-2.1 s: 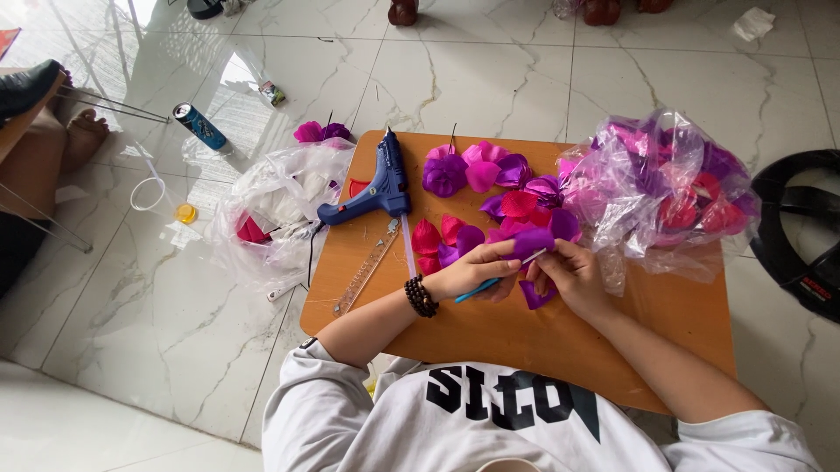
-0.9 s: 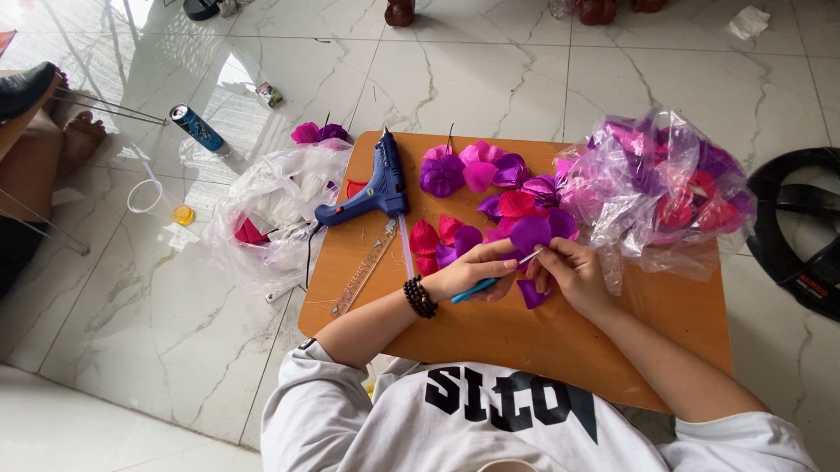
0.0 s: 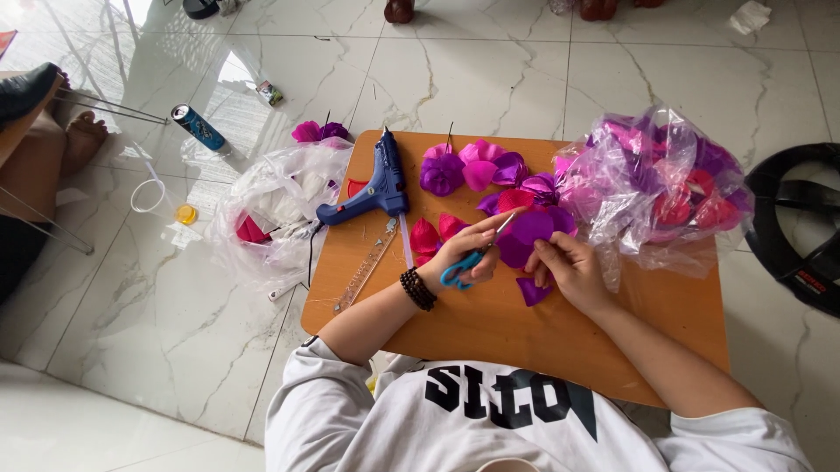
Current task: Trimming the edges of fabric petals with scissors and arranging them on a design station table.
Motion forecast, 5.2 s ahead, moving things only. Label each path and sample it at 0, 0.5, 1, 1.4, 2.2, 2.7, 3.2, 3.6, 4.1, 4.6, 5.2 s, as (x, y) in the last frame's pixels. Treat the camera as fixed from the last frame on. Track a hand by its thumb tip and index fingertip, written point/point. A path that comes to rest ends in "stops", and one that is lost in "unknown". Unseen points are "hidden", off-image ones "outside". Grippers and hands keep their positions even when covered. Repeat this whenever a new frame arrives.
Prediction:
blue-handled scissors: (475, 257) (473, 271) (477, 258) (498, 266) (490, 268) (458, 235) (454, 216) (435, 215) (486, 226) (494, 235) (494, 248)
purple fabric petal: (528, 236) (533, 243) (520, 220) (532, 222) (537, 227) (531, 244) stops
purple fabric petal: (467, 232) (467, 232) (467, 232) (467, 232) (467, 232) (467, 232) (469, 238) (467, 217) (528, 232) (522, 238) (534, 225)
left hand: (492, 234)/(519, 209) (497, 257)/(522, 249) (494, 237)/(505, 237) (516, 244)/(527, 236) (512, 247)/(538, 220) (478, 209)/(501, 191) (466, 228)/(455, 225) (455, 201)/(456, 206) (511, 210)/(510, 212) (501, 220)/(513, 196) (508, 228)/(530, 203)
right hand: (537, 243)/(533, 259) (536, 249)/(516, 240) (544, 244)/(531, 227) (533, 246)/(531, 250) (536, 253)/(541, 259) (556, 226)/(567, 242) (506, 260)/(502, 221) (508, 277)/(506, 226) (560, 245)/(537, 219) (534, 253)/(531, 256) (542, 241)/(545, 240)

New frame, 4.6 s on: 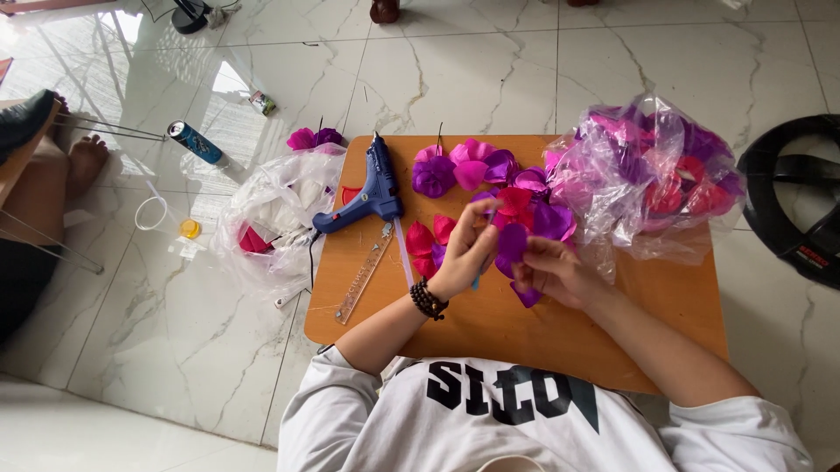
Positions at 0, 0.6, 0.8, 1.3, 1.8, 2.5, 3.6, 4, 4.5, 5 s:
blue-handled scissors: (483, 243) (484, 254) (475, 255) (472, 247) (486, 267) (471, 260) (488, 270) (474, 253) (434, 239) (469, 200)
purple fabric petal: (512, 241) (521, 229) (524, 224) (515, 230) (511, 235) (518, 240) (516, 239) (520, 237) (509, 267) (509, 267)
left hand: (489, 227)/(499, 203) (496, 234)/(516, 209) (488, 230)/(502, 189) (485, 227)/(509, 200) (502, 249)/(527, 230) (485, 240)/(519, 236) (503, 250)/(529, 233) (489, 230)/(515, 208) (453, 216)/(465, 200) (472, 208)/(469, 199)
right hand: (524, 256)/(522, 259) (531, 244)/(534, 242) (540, 239)/(540, 238) (531, 244)/(532, 248) (529, 249)/(530, 252) (546, 236)/(541, 234) (535, 243)/(532, 252) (541, 241)/(543, 253) (554, 226)/(564, 241) (514, 258)/(512, 246)

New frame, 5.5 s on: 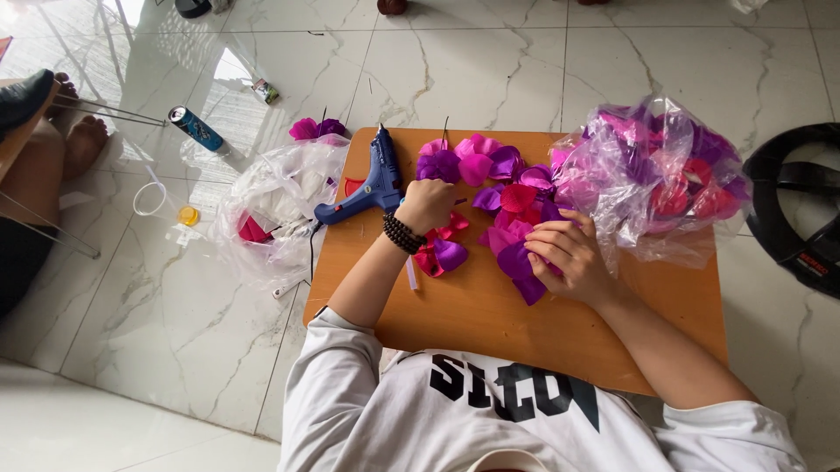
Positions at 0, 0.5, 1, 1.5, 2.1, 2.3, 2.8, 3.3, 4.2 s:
blue-handled scissors: (446, 205) (480, 198) (488, 203) (460, 193) (457, 195) (470, 209) (446, 207) (437, 197) (496, 178)
purple fabric petal: (488, 199) (488, 199) (481, 201) (474, 202) (480, 211) (498, 230) (485, 223) (513, 165) (537, 158)
left hand: (442, 217)/(442, 210) (479, 219)/(486, 181) (485, 212)/(492, 194) (472, 205)/(459, 198) (467, 208)/(461, 202) (488, 229)/(480, 222) (477, 216)/(459, 221) (453, 174)/(464, 151) (522, 171)/(535, 144)
right hand: (529, 253)/(525, 247) (532, 252)/(527, 247) (521, 253)/(520, 235) (518, 257)/(520, 237) (530, 243)/(527, 232) (532, 235)/(535, 216) (501, 211)/(502, 213) (529, 163)/(529, 159) (532, 170)/(532, 163)

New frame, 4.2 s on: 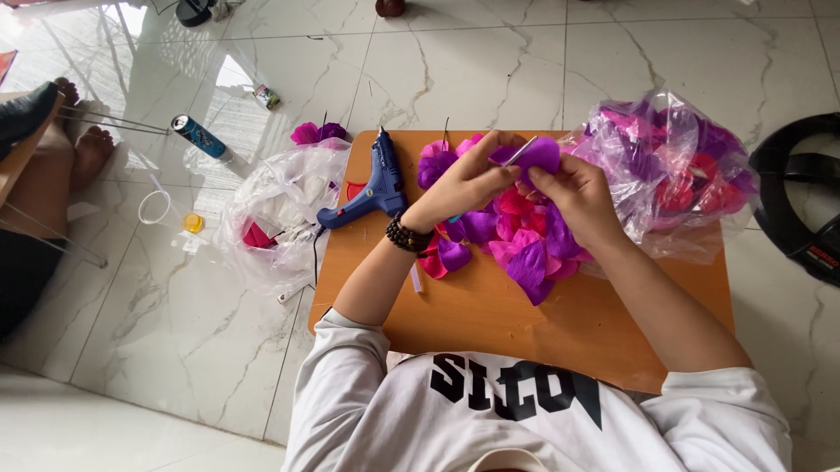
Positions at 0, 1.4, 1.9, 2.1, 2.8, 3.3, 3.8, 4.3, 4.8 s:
blue-handled scissors: (492, 178) (473, 180) (474, 181) (471, 185) (473, 272) (487, 284) (508, 280) (481, 263) (509, 274)
purple fabric petal: (532, 157) (532, 171) (524, 186) (525, 182) (532, 228) (534, 252) (522, 234) (539, 229) (538, 236)
left hand: (518, 171)/(530, 143) (490, 163)/(523, 139) (493, 164)/(522, 139) (490, 171)/(524, 143) (479, 258)/(502, 244) (500, 273)/(521, 256) (514, 268)/(519, 227) (483, 241)/(487, 206) (513, 258)/(526, 225)
right hand: (529, 169)/(529, 162) (538, 175)/(538, 183) (531, 194)/(528, 201) (532, 188)/(530, 198) (536, 234)/(537, 264) (547, 232)/(542, 232) (546, 233)/(543, 236) (561, 227)/(562, 229) (552, 233)/(554, 236)

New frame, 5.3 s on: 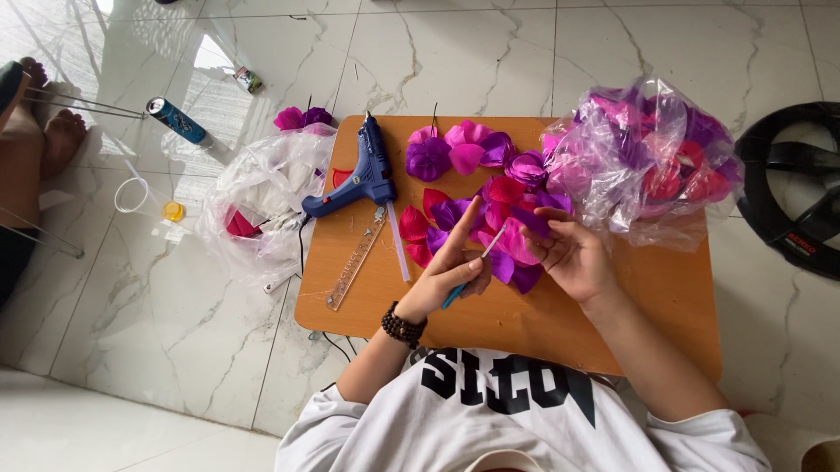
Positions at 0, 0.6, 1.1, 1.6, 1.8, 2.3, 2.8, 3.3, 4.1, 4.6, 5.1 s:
blue-handled scissors: (472, 270) (486, 267) (450, 251) (478, 270) (471, 254) (443, 207) (434, 202) (431, 200) (424, 177) (474, 235) (478, 273)
purple fabric petal: (529, 223) (513, 232) (524, 226) (527, 224) (527, 224) (527, 224) (527, 224) (527, 224) (527, 224) hidden hidden
purple fabric petal: (467, 216) (467, 216) (467, 216) (467, 216) (467, 216) (467, 216) (459, 211) (454, 203) (442, 162) (525, 235) (514, 235)
left hand: (481, 264)/(478, 198) (497, 254)/(517, 230) (457, 234)/(471, 199) (478, 286)/(481, 267) (473, 266)/(477, 248) (460, 214)/(440, 215) (445, 207)/(434, 209) (441, 202)/(434, 199) (449, 173)/(439, 180) (501, 240)/(473, 173) (493, 254)/(516, 227)
right hand: (553, 224)/(543, 211) (529, 234)/(527, 234) (539, 227)/(537, 237) (544, 220)/(552, 228) (549, 220)/(555, 227) (532, 234)/(538, 240) (524, 236)/(530, 242) (520, 241)/(525, 245) (523, 247)/(518, 249) (519, 240)/(518, 237) (513, 246)/(512, 244)

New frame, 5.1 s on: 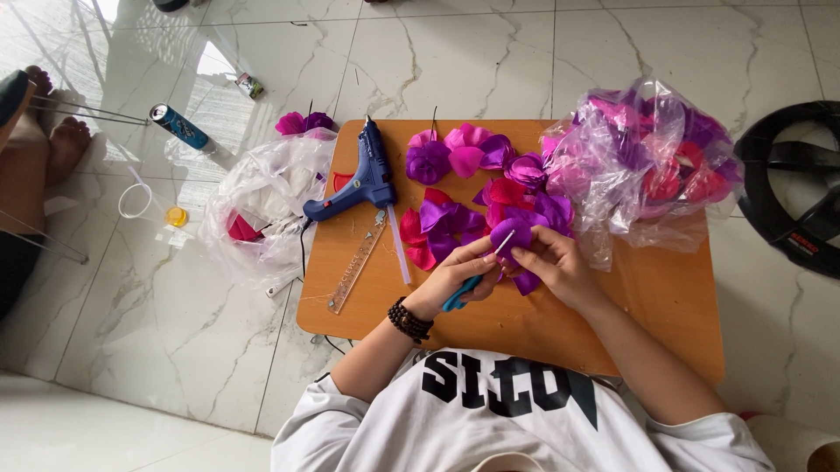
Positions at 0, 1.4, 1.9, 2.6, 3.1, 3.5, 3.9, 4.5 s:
blue-handled scissors: (478, 275) (465, 245) (472, 263) (469, 254) (458, 268) (476, 261) (478, 267) (470, 262)
left hand: (492, 257)/(515, 229) (473, 232)/(492, 201) (487, 251)/(512, 233) (481, 243)/(506, 217) (467, 257)/(506, 244) (484, 248)/(507, 230) (491, 252)/(516, 229) (483, 248)/(509, 219)
right hand: (513, 248)/(511, 246) (522, 241)/(527, 249) (514, 257)/(520, 260) (518, 245)/(522, 250) (525, 241)/(513, 233) (543, 229)/(530, 222) (522, 245)/(523, 248) (528, 243)/(533, 249)

